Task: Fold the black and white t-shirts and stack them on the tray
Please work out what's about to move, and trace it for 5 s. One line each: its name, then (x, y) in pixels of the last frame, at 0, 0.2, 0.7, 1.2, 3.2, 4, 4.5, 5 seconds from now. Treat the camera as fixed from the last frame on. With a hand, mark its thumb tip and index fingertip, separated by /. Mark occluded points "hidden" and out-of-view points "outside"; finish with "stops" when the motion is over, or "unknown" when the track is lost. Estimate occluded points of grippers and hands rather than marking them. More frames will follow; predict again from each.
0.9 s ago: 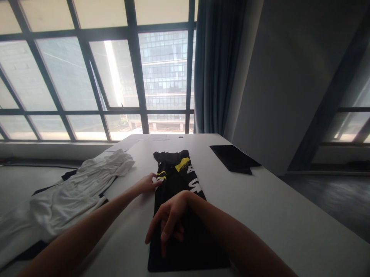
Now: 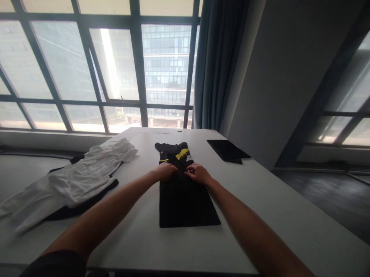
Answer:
left hand: (170, 174)/(178, 175) (168, 171)/(170, 172) unknown
right hand: (186, 173)/(187, 171) (186, 173)/(187, 172) (186, 173)/(187, 171) (181, 178)/(176, 176) (182, 176)/(181, 175) (182, 176)/(181, 176) (182, 175)/(181, 175) (184, 175)/(180, 172)

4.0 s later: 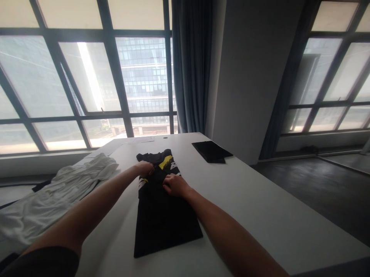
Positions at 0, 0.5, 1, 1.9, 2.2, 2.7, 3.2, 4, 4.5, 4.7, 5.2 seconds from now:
black t-shirt with white and yellow print: (162, 197) (162, 197) (162, 197) (162, 196) (164, 190) (166, 176) (165, 171) (159, 179) (159, 183) stops
left hand: (146, 175)/(150, 176) (153, 168)/(154, 168) (161, 179)/(159, 171) (161, 168)/(156, 163) (163, 162)/(160, 158) (163, 154)/(160, 152) unknown
right hand: (164, 186)/(164, 186) (163, 186)/(164, 185) (166, 185)/(162, 182) (165, 179)/(166, 173) (165, 168)/(167, 164) (167, 158)/(167, 156) (172, 169)/(173, 163) (186, 192)/(180, 194) (184, 198)/(179, 197) (186, 197)/(185, 197) (181, 208)/(176, 203)

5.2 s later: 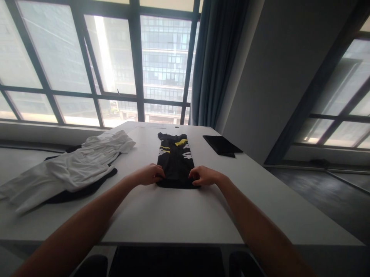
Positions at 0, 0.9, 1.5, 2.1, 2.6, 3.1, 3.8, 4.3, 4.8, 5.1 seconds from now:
left hand: (162, 179)/(165, 181) (154, 178)/(163, 174) (160, 155)/(161, 159) (159, 168)/(162, 158) (177, 178)/(177, 168) (164, 167)/(157, 161) (157, 159)/(157, 159) (171, 172)/(169, 164) (175, 174)/(175, 163) (179, 183)/(179, 171)
right hand: (194, 185)/(189, 180) (198, 180)/(188, 175) (194, 154)/(192, 155) (192, 168)/(188, 163) (174, 173)/(173, 165) (184, 167)/(189, 162) (185, 167)/(189, 162) (177, 171)/(178, 163) (183, 167)/(184, 160) (177, 174)/(178, 165)

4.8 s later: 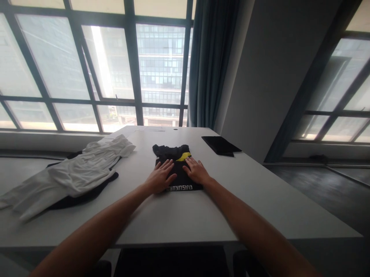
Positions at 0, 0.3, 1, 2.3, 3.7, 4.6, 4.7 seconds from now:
left hand: (175, 175)/(175, 164) (180, 183)/(179, 171) (155, 181)/(162, 173) (161, 166)/(161, 161) (157, 163)/(153, 162) (158, 157)/(158, 159) (158, 156)/(158, 158)
right hand: (183, 167)/(184, 160) (177, 174)/(178, 166) (195, 176)/(190, 167) (194, 169)/(191, 164) (190, 167)/(194, 165) stops

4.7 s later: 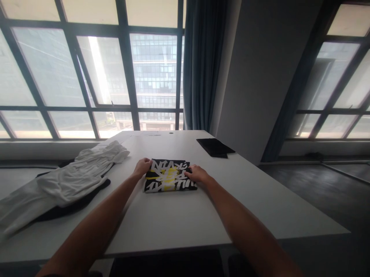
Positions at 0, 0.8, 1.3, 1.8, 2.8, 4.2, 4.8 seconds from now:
black t-shirt with white and yellow print: (169, 175) (169, 177) (168, 176) (164, 175) (185, 153) hidden (213, 147)
left hand: (151, 161)/(151, 163) (158, 164)/(157, 157) (165, 172)/(164, 164) (151, 175)/(152, 168) (148, 176)/(149, 170) stops
right hand: (184, 173)/(187, 170) (184, 174)/(187, 170) (182, 169)/(187, 160) (182, 170)/(179, 162) (200, 148)/(196, 145) unknown

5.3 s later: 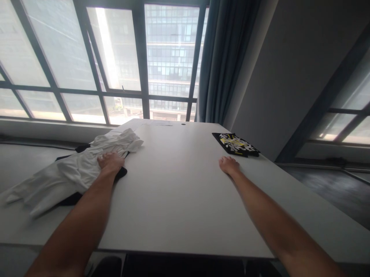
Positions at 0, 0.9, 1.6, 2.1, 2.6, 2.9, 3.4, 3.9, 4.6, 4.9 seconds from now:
white t-shirt: (107, 154) (171, 170) (174, 159) (172, 163) (183, 164) (189, 165) (183, 184) (179, 193) (177, 185) (180, 190)
left hand: (125, 155)/(119, 155) (169, 165)/(169, 159) (141, 148)/(141, 147) (138, 144)/(140, 145) (160, 156)/(158, 157) (160, 163)/(160, 166) (166, 168)/(161, 159) (154, 163)/(150, 168) (152, 151)/(152, 151) (148, 172)/(148, 167)

